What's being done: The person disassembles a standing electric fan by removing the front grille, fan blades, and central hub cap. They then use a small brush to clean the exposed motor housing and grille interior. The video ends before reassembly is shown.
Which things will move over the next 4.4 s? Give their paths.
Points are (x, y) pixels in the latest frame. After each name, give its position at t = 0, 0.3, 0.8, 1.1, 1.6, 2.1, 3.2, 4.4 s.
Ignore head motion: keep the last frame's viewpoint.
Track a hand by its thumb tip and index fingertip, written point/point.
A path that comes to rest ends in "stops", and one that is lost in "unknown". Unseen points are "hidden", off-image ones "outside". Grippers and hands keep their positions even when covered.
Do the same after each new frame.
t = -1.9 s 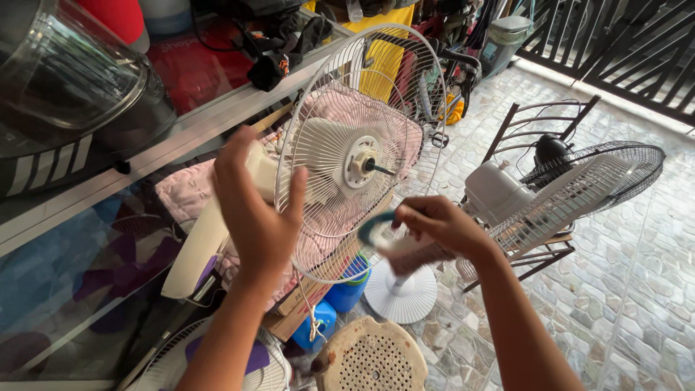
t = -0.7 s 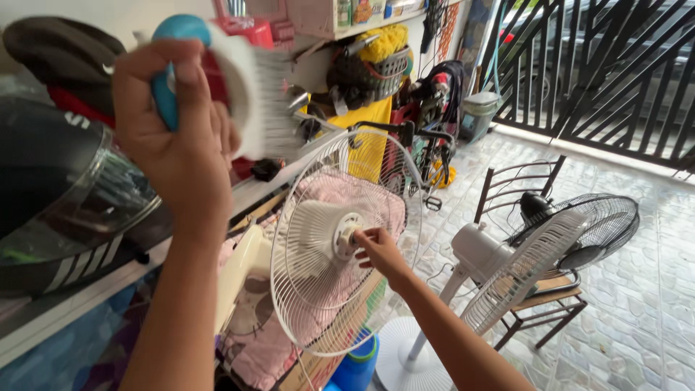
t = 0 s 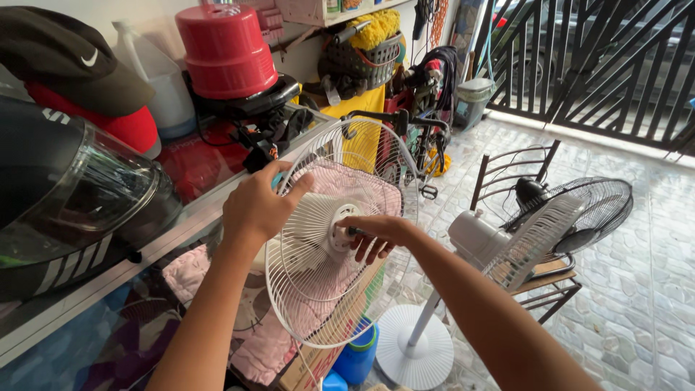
small brush with teal loop handle: (278, 182) (276, 194) (252, 213) (254, 210) (253, 214) (252, 211) (254, 211) (404, 194)
left hand: (313, 182)/(290, 170) (306, 172)/(294, 164) (305, 169)/(297, 163) (308, 170)/(297, 163) (305, 171)/(297, 163) (305, 170)/(297, 164) (302, 171)/(295, 164) (299, 200)/(271, 171)
right hand: (339, 225)/(357, 253) (344, 228)/(358, 251) (345, 226)/(360, 244) (339, 227)/(364, 228) (343, 227)/(368, 221) (344, 226)/(367, 224) (342, 227)/(360, 244) (408, 207)/(406, 196)

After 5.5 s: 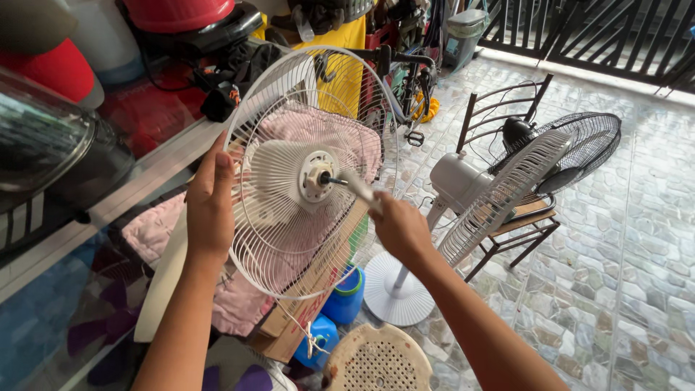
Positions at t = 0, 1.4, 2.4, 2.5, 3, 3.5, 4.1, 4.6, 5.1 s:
small brush with teal loop handle: (361, 190) (377, 235) (408, 340) (403, 357) (379, 369) stops
left hand: (224, 156)/(226, 132) (245, 253)/(251, 246) (358, 364)/(356, 363) (353, 373)/(352, 373) outside outside (342, 390)/(343, 389) (339, 331)/(340, 326) (432, 272)/(432, 268)
right hand: (372, 213)/(374, 208) (382, 224)/(383, 231) (418, 323)/(425, 335) (411, 340)/(416, 348) (393, 365)/(391, 364) (387, 386)/(391, 383) (395, 390)/(390, 373) (404, 320)/(396, 312) (470, 245)/(458, 244)

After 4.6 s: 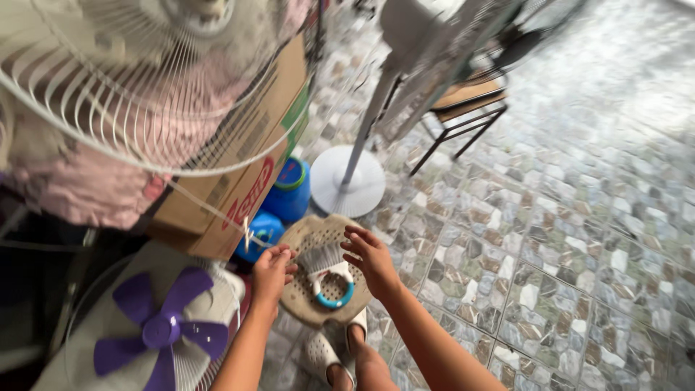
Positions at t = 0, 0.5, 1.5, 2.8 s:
grey fan blade hub cap: hidden (443, 64) (447, 66) (421, 84)
left hand: (286, 253)/(289, 247) (379, 182)/(381, 177) (422, 75)/(414, 103) (416, 87)/(409, 114)
right hand: (354, 236)/(348, 228) (426, 147)/(413, 148) (444, 90)/(462, 69) (442, 86)/(418, 117)

